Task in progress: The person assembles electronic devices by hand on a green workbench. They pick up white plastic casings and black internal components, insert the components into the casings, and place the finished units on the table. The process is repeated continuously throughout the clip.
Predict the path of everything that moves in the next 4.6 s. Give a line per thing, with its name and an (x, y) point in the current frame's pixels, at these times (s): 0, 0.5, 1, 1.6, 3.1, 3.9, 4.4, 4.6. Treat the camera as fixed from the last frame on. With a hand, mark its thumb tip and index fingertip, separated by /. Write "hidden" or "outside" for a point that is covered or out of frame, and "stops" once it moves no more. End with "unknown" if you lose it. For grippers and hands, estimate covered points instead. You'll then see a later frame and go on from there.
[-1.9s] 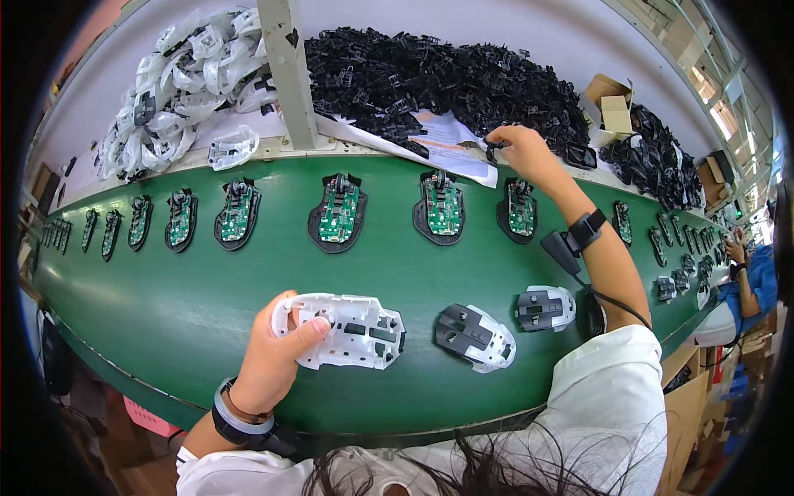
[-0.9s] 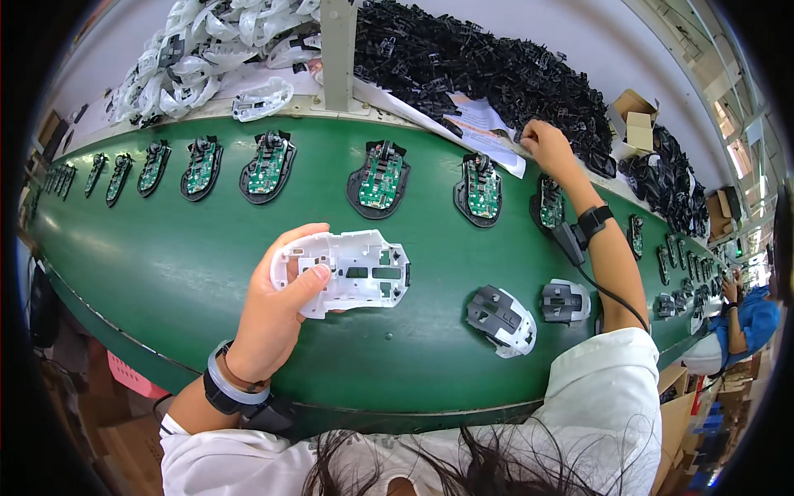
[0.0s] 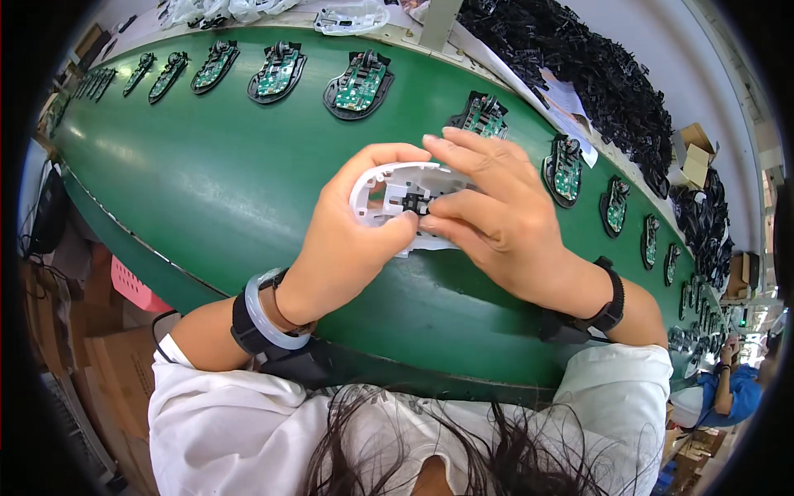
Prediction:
white and gray mouse casing: (407, 206) (413, 206) (389, 201) (411, 170) (389, 179) (470, 241) (513, 290) (513, 290)
left hand: (421, 223)/(425, 159) (407, 215)/(409, 159) (411, 220)/(416, 177) (366, 170)/(416, 149) (413, 234)/(412, 143) (415, 283)/(423, 165) (377, 157)/(384, 107) outside
right hand: (446, 227)/(455, 207) (466, 238)/(473, 153) (414, 242)/(406, 226) (534, 96)/(539, 92) (438, 200)/(449, 163) (478, 287)/(520, 191) (506, 350)/(541, 323) (499, 342)/(523, 315)

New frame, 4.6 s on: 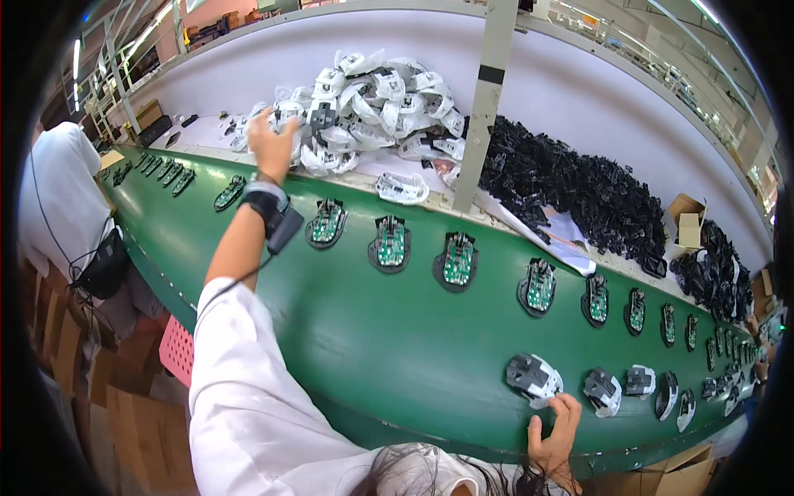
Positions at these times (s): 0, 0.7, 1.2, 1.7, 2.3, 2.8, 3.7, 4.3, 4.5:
white and gray mouse casing: hidden hidden (317, 132) (322, 139) (288, 160) (413, 190) (407, 357) stops
white and gray mouse casing: hidden hidden hidden hidden hidden hidden (375, 164) (400, 166) (424, 170)
left hand: (294, 121)/(267, 109) (321, 130)/(303, 125) (343, 139)/(323, 124) (331, 145)/(311, 127) (291, 176)/(283, 169) (402, 214)/(400, 173) (377, 215)/(373, 181) (393, 174)/(406, 155) (410, 170)/(428, 155)
right hand: (537, 426)/(554, 401) (551, 429)/(566, 405) (558, 432)/(572, 408) (557, 428)/(573, 402) (556, 428)/(572, 400) (548, 431)/(575, 403) (613, 244)/(616, 242) (610, 243)/(611, 235) (590, 250)/(594, 243)

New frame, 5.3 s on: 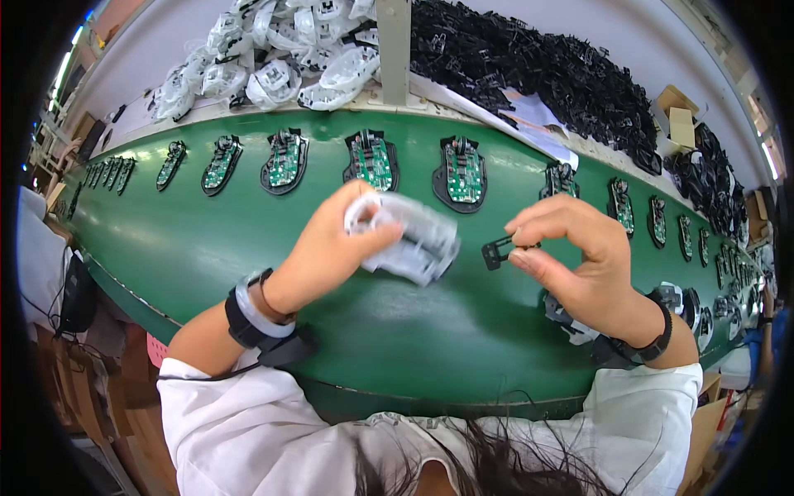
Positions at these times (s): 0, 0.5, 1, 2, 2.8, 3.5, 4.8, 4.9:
white and gray mouse casing: (404, 236) (420, 216) (418, 223) (389, 221) (381, 206) (394, 201) (360, 181) (359, 179)
black plastic button insert: (501, 250) (430, 219) (427, 222) hidden hidden hidden hidden hidden
black side button piece: hidden hidden hidden hidden (508, 110) (497, 116) (386, 190) (386, 188)
left hand: (400, 230)/(393, 216) (423, 233)/(417, 167) (419, 236)/(422, 184) (409, 232)/(416, 190) (387, 231)/(414, 180) (388, 245)/(386, 161) (388, 225)/(377, 153) (385, 223)/(376, 153)
right hand: (518, 256)/(523, 241) (458, 225)/(462, 211) (451, 237)/(452, 219) (424, 246)/(398, 220) (509, 126)/(508, 111) (497, 124)/(502, 122) (408, 197)/(403, 173) (408, 193)/(404, 171)

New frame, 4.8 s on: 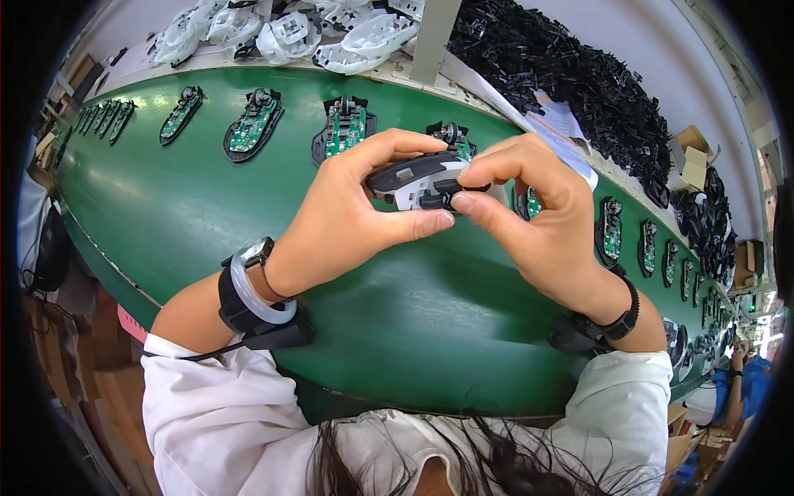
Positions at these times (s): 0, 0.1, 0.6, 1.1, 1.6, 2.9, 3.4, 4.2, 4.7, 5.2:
white and gray mouse casing: (428, 181) (428, 180) (427, 176) (483, 256) (494, 323) stops
white and gray mouse casing: (378, 33) (378, 33) (378, 33) (378, 33) (378, 33) (404, 106) (438, 177) (423, 197) (409, 210) (382, 211)
black plastic button insert: hidden hidden hidden hidden (614, 135) (559, 196) (440, 180) (428, 187) (409, 209) hidden
left hand: (441, 228)/(436, 148) (439, 225)/(435, 147) (431, 214)/(429, 134) (440, 294)/(458, 166) (432, 267)/(458, 201) (358, 140)/(350, 121) (399, 225)/(395, 214) (404, 214)/(406, 120) (396, 218)/(414, 175) (396, 230)/(410, 198)
right hand: (468, 204)/(473, 181) (468, 200)/(472, 178) (457, 202)/(463, 139) (481, 299)/(500, 210) (609, 140)/(616, 134) (573, 204)/(564, 186) (465, 195)/(468, 176) (458, 208)/(456, 132) (431, 231)/(423, 159) (403, 259)/(392, 231)

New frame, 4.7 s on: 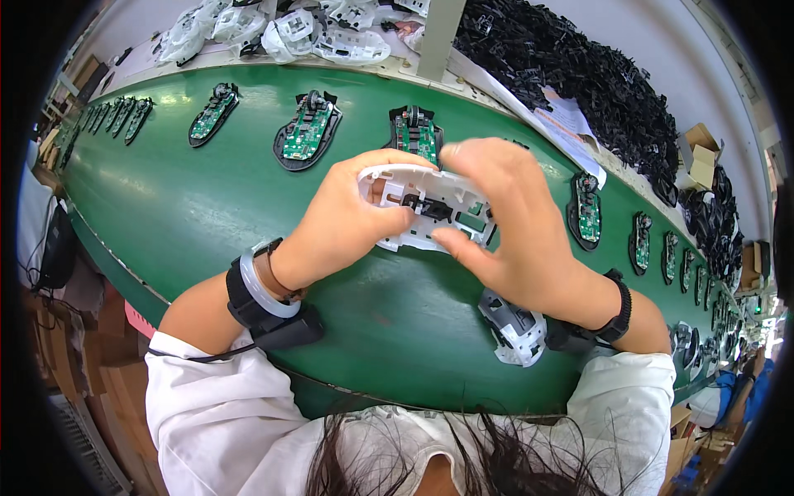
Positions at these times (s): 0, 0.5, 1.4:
white and gray mouse casing: (428, 208) (407, 208) (414, 159)
left hand: (415, 216)/(433, 174) (415, 227)/(428, 196) (427, 221)/(427, 152)
right hand: (449, 228)/(444, 161) (422, 255)/(411, 228) (540, 80)/(531, 70)

